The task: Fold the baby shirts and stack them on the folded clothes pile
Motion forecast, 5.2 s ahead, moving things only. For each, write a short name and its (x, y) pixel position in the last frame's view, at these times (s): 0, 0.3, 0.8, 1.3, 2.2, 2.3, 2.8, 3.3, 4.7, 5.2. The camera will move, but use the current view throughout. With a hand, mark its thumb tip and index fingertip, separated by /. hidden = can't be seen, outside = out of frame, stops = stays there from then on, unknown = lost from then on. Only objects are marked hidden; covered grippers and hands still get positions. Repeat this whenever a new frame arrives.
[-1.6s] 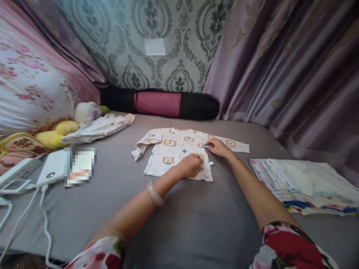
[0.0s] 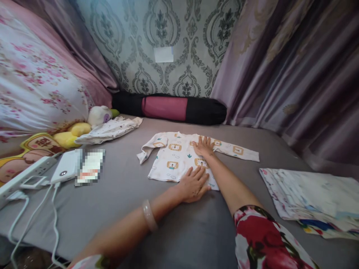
left hand: (210, 186)/(208, 174) (194, 179)/(190, 166) (189, 171)/(190, 164) (139, 152)/(138, 154) unknown
right hand: (194, 141)/(201, 137) (188, 141)/(195, 136) (188, 139)/(195, 135) (184, 136)/(184, 133) (167, 136)/(166, 134) (167, 136)/(166, 135) (160, 138)/(165, 133) (165, 135)/(167, 132) (210, 163)/(214, 163) (214, 178)/(213, 172)

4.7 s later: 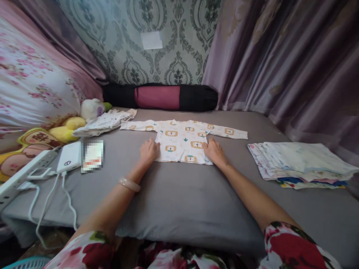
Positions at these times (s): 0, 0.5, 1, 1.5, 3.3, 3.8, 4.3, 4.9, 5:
left hand: (158, 143)/(153, 144) (156, 150)/(151, 150) (177, 146)/(179, 143) (189, 143)/(192, 139) unknown
right hand: (205, 144)/(209, 144) (208, 155)/(208, 151) (192, 148)/(193, 139) (195, 146)/(192, 142) (239, 131)/(247, 129) (232, 130)/(236, 127) (233, 125)/(236, 123) (242, 112)/(240, 106) (241, 111)/(240, 104)

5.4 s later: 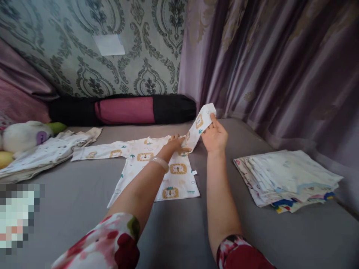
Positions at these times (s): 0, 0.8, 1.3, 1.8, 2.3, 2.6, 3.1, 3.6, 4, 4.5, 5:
left hand: (191, 151)/(186, 138) (180, 145)/(175, 137) (149, 145)/(148, 142) (150, 145)/(152, 141) (145, 148)/(148, 140) (144, 151)/(146, 140) (144, 152)/(147, 143) (145, 151)/(146, 143) (151, 151)/(152, 146) (151, 151)/(150, 146) (147, 152)/(149, 149)
right hand: (215, 121)/(211, 113) (198, 121)/(195, 113) (160, 143)/(160, 132) (158, 160)/(150, 156) (188, 133)/(183, 130) (171, 143)/(172, 136) (168, 142)/(175, 137) (170, 143)/(177, 137) (167, 142)/(172, 135) (164, 142)/(169, 134) unknown

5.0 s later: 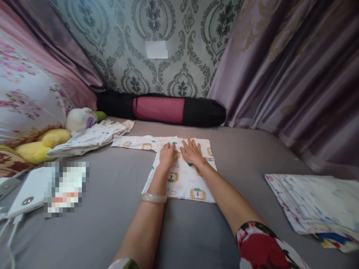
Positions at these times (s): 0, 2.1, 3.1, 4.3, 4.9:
left hand: (175, 151)/(176, 148) (138, 146)/(135, 144) (120, 142)/(127, 137) (167, 128)/(170, 122) (191, 148)/(194, 142)

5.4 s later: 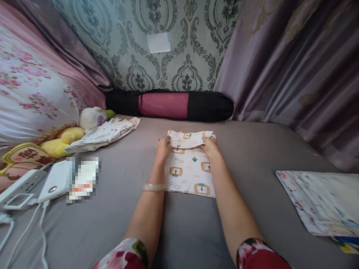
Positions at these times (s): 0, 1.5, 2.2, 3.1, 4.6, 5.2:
left hand: (168, 143)/(171, 138) (180, 138)/(176, 133) (179, 139)/(174, 134) (185, 141)/(182, 136) (183, 142)/(183, 136) (179, 141)/(178, 136)

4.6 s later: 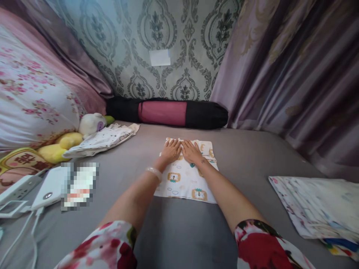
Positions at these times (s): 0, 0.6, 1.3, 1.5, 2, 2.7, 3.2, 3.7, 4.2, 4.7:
white lion-print baby shirt: (187, 169) (187, 169) (187, 169) (187, 169) (187, 169) (187, 171) (187, 171) (188, 181) (189, 169) (190, 160)
left hand: (181, 148)/(181, 142) (177, 147)/(176, 142) (172, 150)/(172, 144) (172, 150)/(172, 144) (158, 159)/(155, 155) (159, 186)/(159, 174) (153, 185)/(158, 176) (146, 199)/(155, 195) (157, 167)/(158, 167) (162, 151)/(164, 151)
right hand: (183, 148)/(182, 142) (191, 148)/(191, 142) (203, 149)/(203, 144) (202, 149)/(202, 144) (222, 160)/(220, 158) (221, 194)/(217, 183) (225, 192)/(217, 189) (234, 213)/(222, 208) (227, 176)/(223, 177) (219, 156)/(217, 157)

